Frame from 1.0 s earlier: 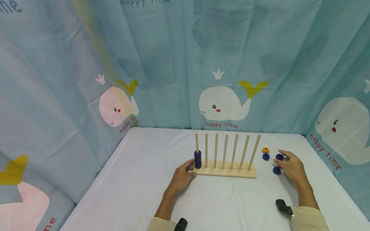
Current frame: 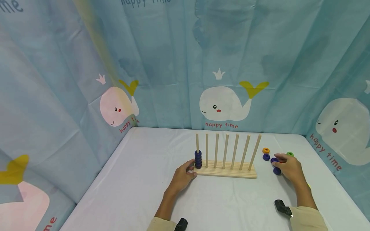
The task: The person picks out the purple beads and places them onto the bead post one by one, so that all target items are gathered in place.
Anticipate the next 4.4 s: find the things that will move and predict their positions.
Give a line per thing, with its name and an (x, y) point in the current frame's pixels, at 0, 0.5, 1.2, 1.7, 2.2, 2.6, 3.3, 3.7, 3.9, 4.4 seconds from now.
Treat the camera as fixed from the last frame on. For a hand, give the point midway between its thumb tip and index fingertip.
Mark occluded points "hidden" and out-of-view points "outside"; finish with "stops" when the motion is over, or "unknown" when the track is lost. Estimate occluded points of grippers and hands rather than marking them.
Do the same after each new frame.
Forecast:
purple bead: (275, 160) (278, 155) (279, 143) (277, 138) (270, 135) (264, 131) (242, 129) (231, 130) (225, 130) (215, 130)
right hand: (274, 161) (277, 155) (279, 141) (277, 137) (270, 136) (263, 131) (241, 131) (229, 132) (223, 131) (212, 131)

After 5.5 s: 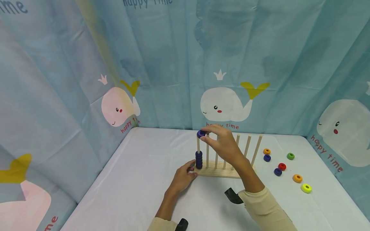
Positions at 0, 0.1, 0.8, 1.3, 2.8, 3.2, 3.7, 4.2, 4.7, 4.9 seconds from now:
purple bead: (201, 133) (201, 134) (198, 133) (199, 150) stops
right hand: (198, 135) (197, 135) (194, 134) (199, 133) (250, 139) (266, 141) (275, 144) (277, 151) (275, 159) (274, 162)

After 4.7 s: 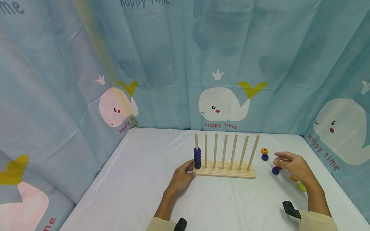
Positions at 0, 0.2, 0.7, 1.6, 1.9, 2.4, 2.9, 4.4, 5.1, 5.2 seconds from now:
purple bead: (275, 171) (275, 171) (275, 170) (274, 170) (273, 166) (272, 160) (272, 154) (267, 132) (251, 127) (248, 126)
right hand: (272, 158) (272, 161) (272, 167) (273, 170) (272, 166) (269, 159) (271, 154) (266, 133) (249, 129) (246, 128)

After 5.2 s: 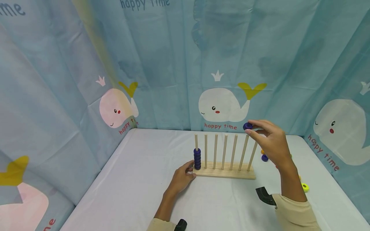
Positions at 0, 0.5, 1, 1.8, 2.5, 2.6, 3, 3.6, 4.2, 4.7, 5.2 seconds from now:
purple bead: (247, 126) (233, 127) (223, 128) (208, 131) (199, 135) (198, 135) (197, 133) (196, 137) (197, 147) stops
right hand: (246, 129) (230, 129) (220, 130) (205, 133) (196, 136) (195, 136) (193, 135) (193, 134) (204, 132) (222, 132) (240, 133)

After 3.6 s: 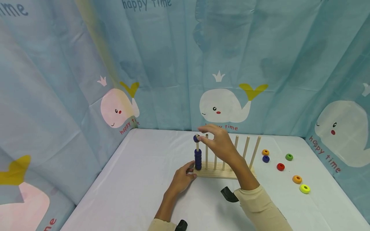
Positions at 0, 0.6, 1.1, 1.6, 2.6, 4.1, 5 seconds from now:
purple bead: (197, 138) (197, 147) stops
right hand: (194, 134) (205, 132) (223, 132) (241, 134) (267, 137) (263, 151) (261, 156)

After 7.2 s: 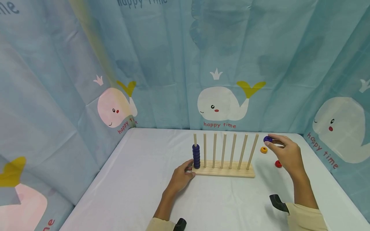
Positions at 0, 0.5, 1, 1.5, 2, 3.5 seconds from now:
purple bead: (268, 139) (264, 131) (251, 124) (228, 126) (212, 130) (196, 132)
right hand: (266, 139) (262, 132) (248, 126) (225, 128) (209, 131) (191, 133)

